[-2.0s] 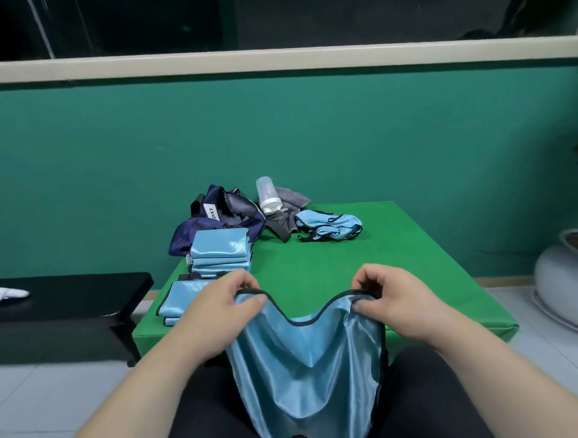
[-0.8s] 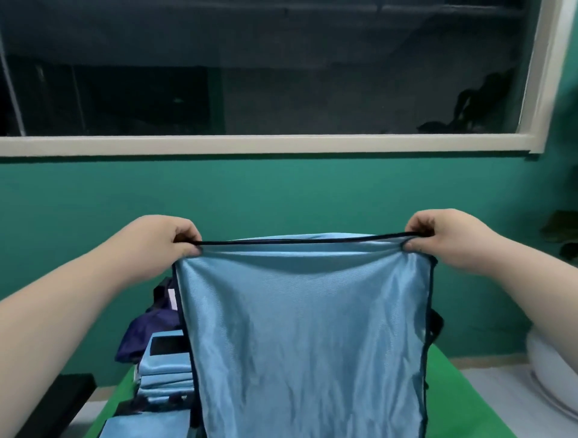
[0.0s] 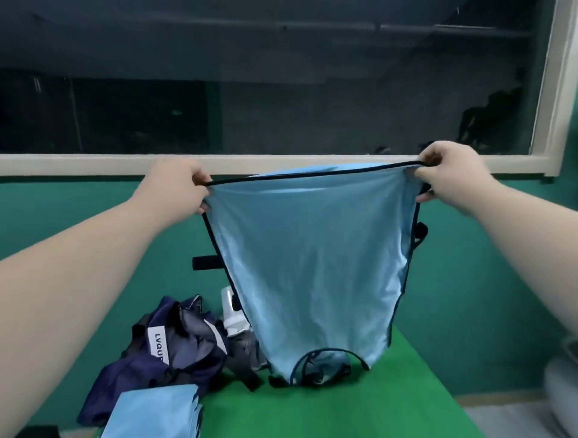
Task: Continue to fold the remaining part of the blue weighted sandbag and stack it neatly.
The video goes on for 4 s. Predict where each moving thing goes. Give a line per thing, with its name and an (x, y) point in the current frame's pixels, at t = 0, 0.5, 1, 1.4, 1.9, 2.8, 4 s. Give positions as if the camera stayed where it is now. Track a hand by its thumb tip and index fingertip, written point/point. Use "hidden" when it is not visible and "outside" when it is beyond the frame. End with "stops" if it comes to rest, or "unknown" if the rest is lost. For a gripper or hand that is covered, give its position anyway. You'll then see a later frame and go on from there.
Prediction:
light blue vest with black trim: (314, 266) outside outside outside outside outside outside
left hand: (201, 188)/(211, 188) outside outside outside outside outside outside
right hand: (418, 173)/(418, 169) outside outside outside outside outside outside

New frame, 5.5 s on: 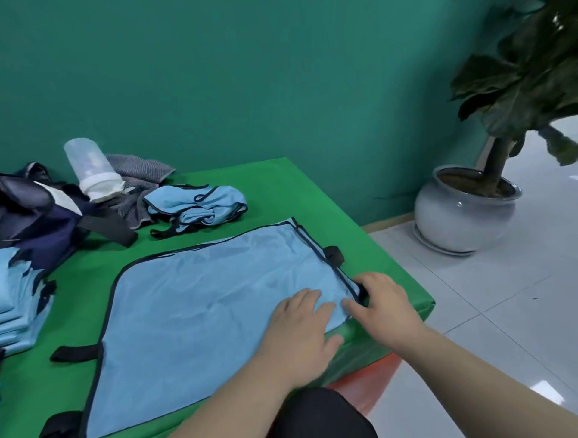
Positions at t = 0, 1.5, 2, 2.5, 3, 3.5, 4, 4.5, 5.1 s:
light blue vest with black trim: (217, 316) (234, 307) (233, 306) (232, 310) (217, 368) (223, 335) (223, 328) (226, 331) (218, 330)
left hand: (341, 336)/(331, 302) (270, 389)/(268, 349) (145, 424)/(145, 395) (97, 419)/(119, 403) outside (68, 345)/(95, 322) (163, 351)/(170, 310) (162, 364)/(157, 312) (141, 351)/(148, 307)
right hand: (341, 300)/(349, 282) (345, 329)/(340, 304) (344, 320)/(343, 304) (364, 313)/(361, 315) (393, 328)/(387, 327) (333, 269)/(326, 263) (272, 297)/(283, 275) (283, 291)/(285, 261) (283, 282)/(281, 259)

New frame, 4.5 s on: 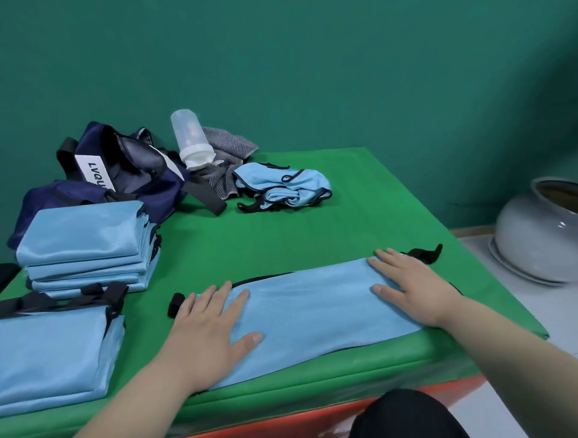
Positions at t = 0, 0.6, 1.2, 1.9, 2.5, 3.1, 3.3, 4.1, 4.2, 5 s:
light blue vest with black trim: (312, 314) (301, 312) (290, 309) (271, 306) (259, 303) (157, 376) hidden (256, 309) (262, 297) (274, 287)
left hand: (258, 333)/(249, 282) (243, 316)/(240, 276) (210, 342)/(226, 297) (173, 316)/(215, 302) (246, 323)/(235, 282) (138, 268)/(149, 211) (37, 224)/outside (227, 245)/(228, 230) (232, 238)/(234, 225) (239, 226)/(231, 211)
right hand: (374, 288)/(369, 256) (372, 278)/(365, 253) (236, 383)/(220, 360) (227, 316)/(222, 318) (300, 236)/(285, 246) (337, 188)/(341, 155) (355, 132)/(391, 41) (299, 226)/(305, 219) (297, 223)/(301, 219) (293, 215)/(296, 210)

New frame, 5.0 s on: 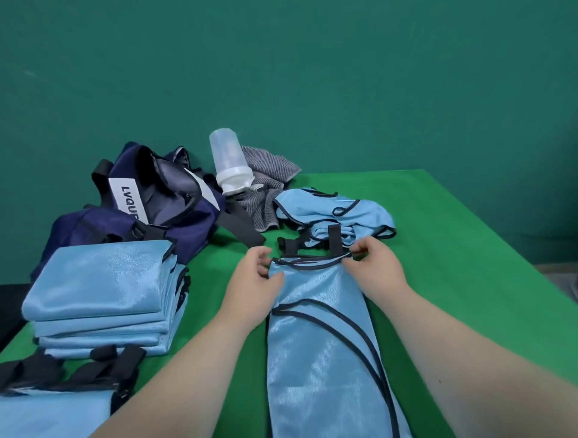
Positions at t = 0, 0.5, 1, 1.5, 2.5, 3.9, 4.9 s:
light blue vest with black trim: (325, 361) outside outside outside outside (337, 423) (339, 437)
left hand: (281, 271)/(272, 251) outside/(299, 418) outside outside outside outside outside
right hand: (347, 259)/(351, 252) (394, 365)/(396, 360) outside outside outside outside outside

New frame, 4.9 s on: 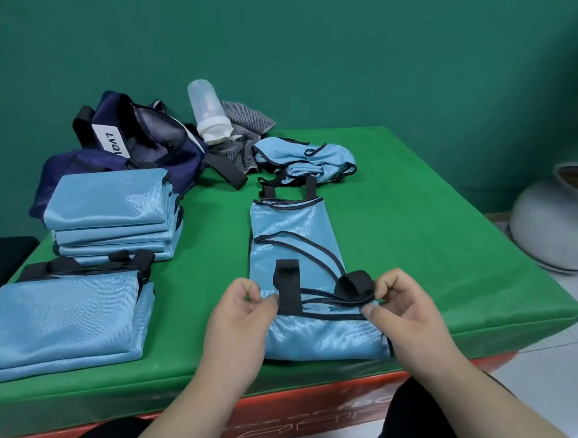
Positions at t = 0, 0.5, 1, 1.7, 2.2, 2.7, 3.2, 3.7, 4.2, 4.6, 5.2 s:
light blue vest with black trim: (309, 284) (307, 283) (306, 287) (315, 291) (305, 260) (298, 248) (298, 246) (297, 270) (302, 280) (297, 280) (299, 295)
left hand: (275, 293)/(256, 306) (291, 314)/(283, 291) (288, 317)/(275, 310) (279, 334)/(276, 320) (261, 218)/(261, 217) (267, 202)/(266, 193) (294, 250)/(287, 203) (296, 279)/(284, 218) (277, 299)/(282, 270) (286, 359)/(283, 310) (265, 333)/(270, 329)
right hand: (361, 307)/(381, 303) (359, 304)/(353, 282) (359, 322)/(367, 312) (373, 316)/(385, 312) (328, 215)/(334, 213) (313, 208)/(313, 190) (298, 235)/(297, 201) (299, 258)/(296, 217) (338, 278)/(326, 249) (337, 314)/(335, 315) (344, 318)/(347, 322)

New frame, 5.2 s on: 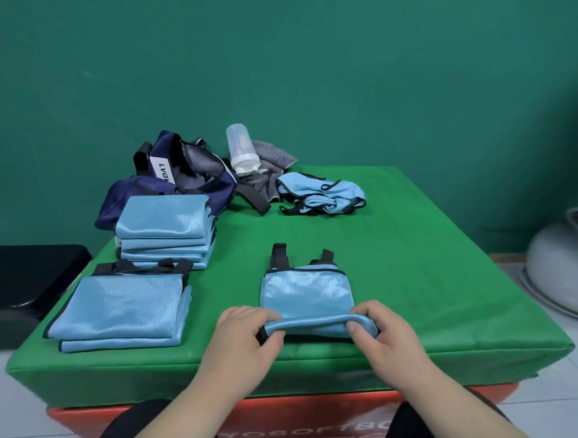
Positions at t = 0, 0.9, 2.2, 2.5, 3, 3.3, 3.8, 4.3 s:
light blue vest with black trim: (310, 303) (307, 299) (119, 280) (136, 298) (138, 298) (137, 301) (144, 288) (144, 288)
left hand: (280, 332)/(285, 329) (282, 272)/(281, 261) (77, 253)/(78, 250) (97, 267)/(94, 255) (107, 294)/(116, 262) (110, 297)/(112, 260) (116, 284)/(100, 240) (291, 263)/(281, 228)
right hand: (347, 326)/(349, 328) (324, 267)/(322, 259) (155, 255)/(144, 244) (163, 267)/(165, 247) (136, 307)/(159, 281) (134, 308)/(151, 265) (190, 272)/(212, 236) (307, 241)/(310, 216)

